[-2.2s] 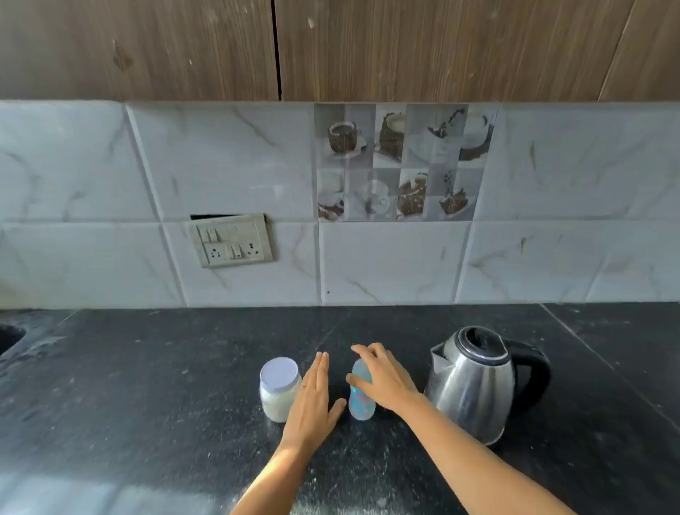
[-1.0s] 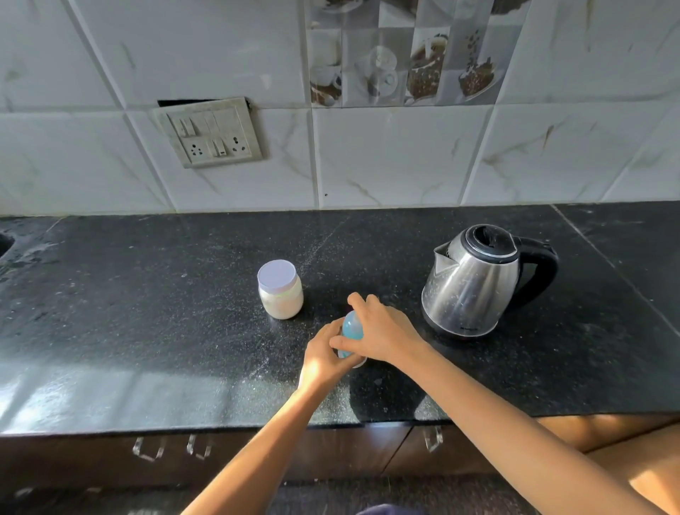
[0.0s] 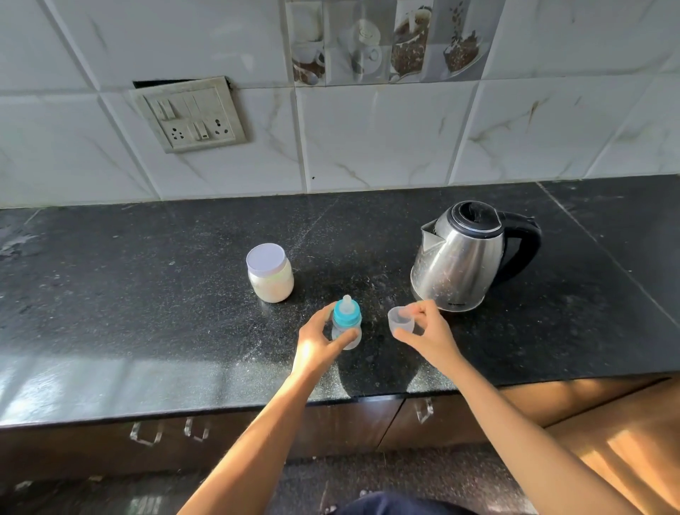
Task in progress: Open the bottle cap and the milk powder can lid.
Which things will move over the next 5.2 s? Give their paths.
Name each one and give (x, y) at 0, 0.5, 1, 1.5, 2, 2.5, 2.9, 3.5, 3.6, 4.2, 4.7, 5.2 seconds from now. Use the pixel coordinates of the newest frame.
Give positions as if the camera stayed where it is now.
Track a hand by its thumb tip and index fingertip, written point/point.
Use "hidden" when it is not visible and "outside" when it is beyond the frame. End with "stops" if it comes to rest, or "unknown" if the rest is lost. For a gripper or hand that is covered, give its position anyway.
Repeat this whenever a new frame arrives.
clear baby bottle: (346, 332) (346, 333) (344, 334) (344, 334) (344, 327) (345, 327) (343, 327) (329, 328) stops
teal nipple ring: (346, 313) (347, 314) (346, 312) (345, 313) (391, 286) (411, 308) (404, 322) (393, 323) (392, 323) (379, 324) stops
glass milk powder jar: (271, 278) (271, 278) (271, 278) (271, 278) (271, 278) (271, 278) (271, 278) (271, 278) (268, 279) (265, 327) (264, 333) (263, 335)
lavender jar lid: (266, 259) (266, 259) (266, 259) (266, 259) (266, 259) (266, 259) (266, 259) (266, 259) (263, 258) (255, 306) (249, 310) (245, 313)
left hand: (356, 329)/(342, 301) (357, 331)/(344, 302) (355, 333)/(347, 305) (359, 331)/(345, 306) (355, 335)/(347, 308) (355, 335)/(348, 308) (355, 336)/(342, 302) (281, 312)/(253, 291) (273, 311)/(244, 291) (275, 339)/(240, 303) (279, 334)/(255, 299) (279, 334)/(253, 301)
right hand: (394, 336)/(407, 317) (388, 328)/(412, 298) (335, 324)/(346, 302) (346, 331)/(337, 300) (382, 303)/(378, 277) (402, 330)/(398, 302) (398, 345)/(389, 307) (284, 273)/(282, 235) (272, 277)/(266, 232) (256, 328)/(251, 283) (239, 323)/(266, 294) (243, 328)/(261, 298)

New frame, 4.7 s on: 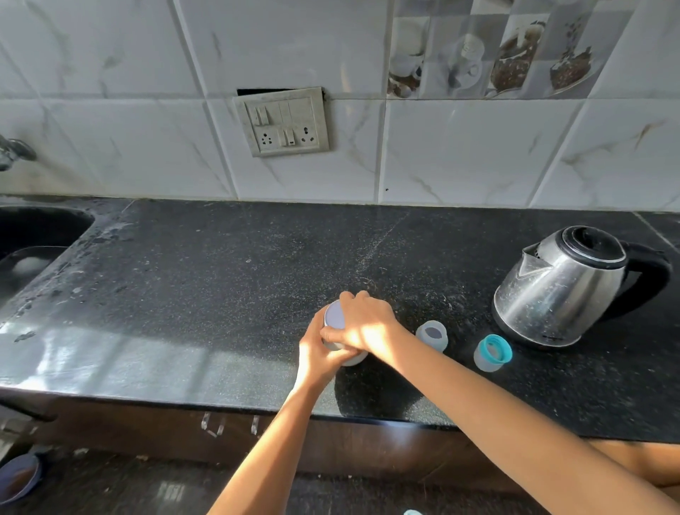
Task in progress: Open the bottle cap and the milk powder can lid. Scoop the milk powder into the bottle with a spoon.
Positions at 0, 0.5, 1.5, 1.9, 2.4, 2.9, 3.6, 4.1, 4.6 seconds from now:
lavender jar lid: (339, 316) (339, 318) (341, 318) (372, 281) (385, 302) (387, 305) stops
right hand: (324, 328)/(349, 301) (328, 334)/(345, 305) (333, 338)/(338, 300) (375, 305)/(359, 263) (395, 323)/(386, 291) (346, 316)/(351, 314) (341, 325)/(342, 321) (353, 310)/(351, 309) (343, 308)/(341, 310)

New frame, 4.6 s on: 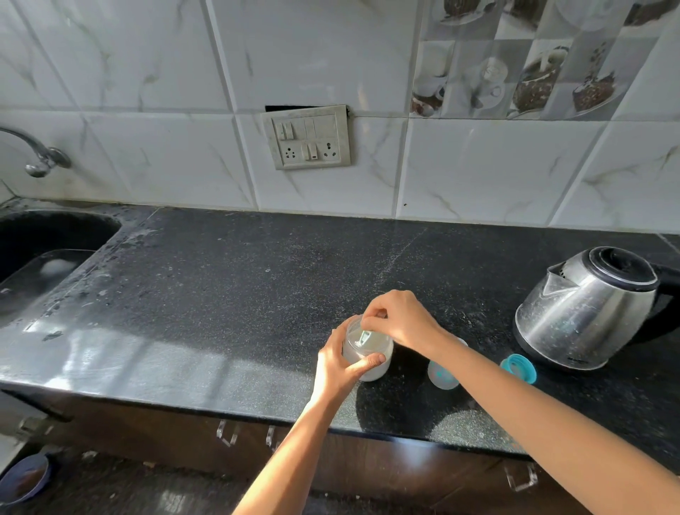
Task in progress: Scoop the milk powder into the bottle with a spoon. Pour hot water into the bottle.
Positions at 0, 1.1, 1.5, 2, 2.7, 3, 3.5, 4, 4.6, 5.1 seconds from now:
small mint green scoop: (364, 338) (449, 309) (476, 335) (466, 346) (456, 351) (462, 346) (393, 317) (371, 339) stops
left hand: (385, 353)/(361, 317) (436, 348)/(405, 293) (468, 382)/(432, 332) (469, 374)/(459, 342) (466, 375)/(456, 344) (466, 375)/(454, 344) (458, 388)/(426, 348) (450, 384)/(420, 345) (464, 381)/(453, 346) (462, 376)/(445, 342)
right hand: (365, 321)/(363, 322) (470, 297)/(470, 297) (497, 323)/(497, 323) (482, 331)/(480, 336) (480, 349)/(484, 354) (479, 332)/(476, 338) (424, 299)/(413, 300) (419, 297)/(414, 288) outside outside/(676, 307)

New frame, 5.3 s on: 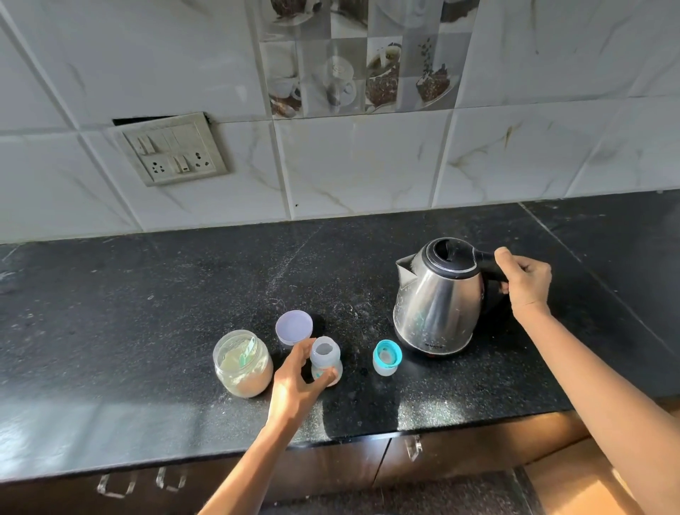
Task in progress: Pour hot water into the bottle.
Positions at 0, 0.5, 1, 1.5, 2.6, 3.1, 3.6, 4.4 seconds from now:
clear baby bottle: (326, 361) (325, 362) (337, 346) (338, 343) (332, 346) (334, 345) (335, 347) (340, 350)
steel electric kettle: (442, 296) (456, 294) (433, 300) (427, 302) (423, 298) (421, 301) (419, 307) (430, 314)
left hand: (334, 372)/(322, 342) (335, 372)/(323, 345) (348, 354)/(335, 327) (351, 354)/(338, 323) (344, 360)/(333, 329) (345, 359)/(333, 326) (349, 362)/(335, 329) (354, 360)/(338, 331)
right hand: (494, 247)/(505, 282) (496, 216)/(511, 251) (439, 214)/(468, 244) (401, 224)/(431, 242) (385, 226)/(422, 240) (381, 231)/(419, 244) (374, 240)/(418, 250) (401, 230)/(432, 252)

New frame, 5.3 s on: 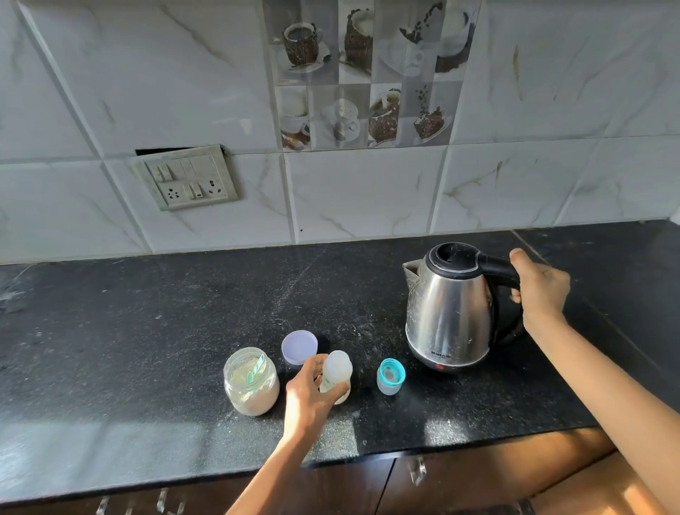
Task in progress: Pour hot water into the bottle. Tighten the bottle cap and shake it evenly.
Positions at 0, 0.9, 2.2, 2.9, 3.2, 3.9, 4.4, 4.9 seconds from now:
teal nipple ring: (391, 373) (391, 373) (397, 361) (336, 358) (331, 358) (338, 361) stops
steel electric kettle: (452, 306) (433, 299) (431, 293) stops
right hand: (511, 251)/(514, 276) (485, 250)/(497, 273) (387, 378)/(391, 349) (349, 362)/(325, 361) (332, 367)/(332, 351) (352, 354)/(325, 363) (332, 377)/(337, 346) (328, 373)/(343, 347)

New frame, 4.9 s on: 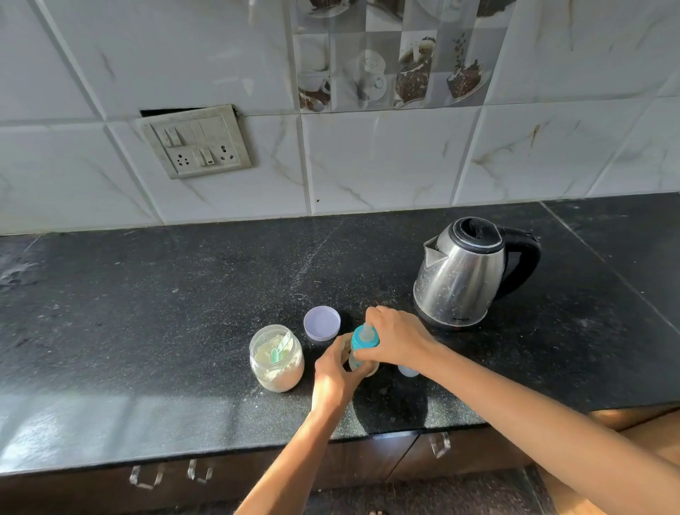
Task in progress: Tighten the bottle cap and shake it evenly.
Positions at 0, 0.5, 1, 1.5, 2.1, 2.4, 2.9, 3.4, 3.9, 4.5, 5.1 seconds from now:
clear baby bottle: (363, 358) (364, 358) (365, 360) (365, 360) (366, 359) (366, 361) (365, 361) (365, 361) (385, 340) (397, 292) (414, 292)
clear bottle cap: (408, 370) (408, 370) (408, 370) (408, 370) (405, 320) (367, 333) (366, 339) (364, 331) (398, 299) (409, 263) (402, 250)
teal nipple ring: (365, 338) (365, 339) (366, 341) (367, 341) (367, 340) (366, 347) (366, 348) (363, 340) (393, 316) (405, 270) (402, 261)
left hand: (375, 364)/(365, 340) (375, 363)/(364, 336) (375, 361)/(363, 336) (378, 363)/(362, 339) (375, 365)/(361, 340) (374, 366)/(361, 343) (374, 364)/(361, 342) (375, 366)/(363, 346) (365, 366)/(345, 341) (371, 354)/(361, 335) (370, 352)/(360, 334)
right hand: (356, 353)/(371, 326) (364, 357)/(360, 333) (366, 355)/(358, 329) (373, 365)/(383, 314) (405, 335)/(391, 300) (379, 337)/(355, 319) (369, 351)/(361, 330) (344, 350)/(373, 324) (380, 324)/(386, 307) (418, 253)/(393, 263) (407, 260)/(382, 266)

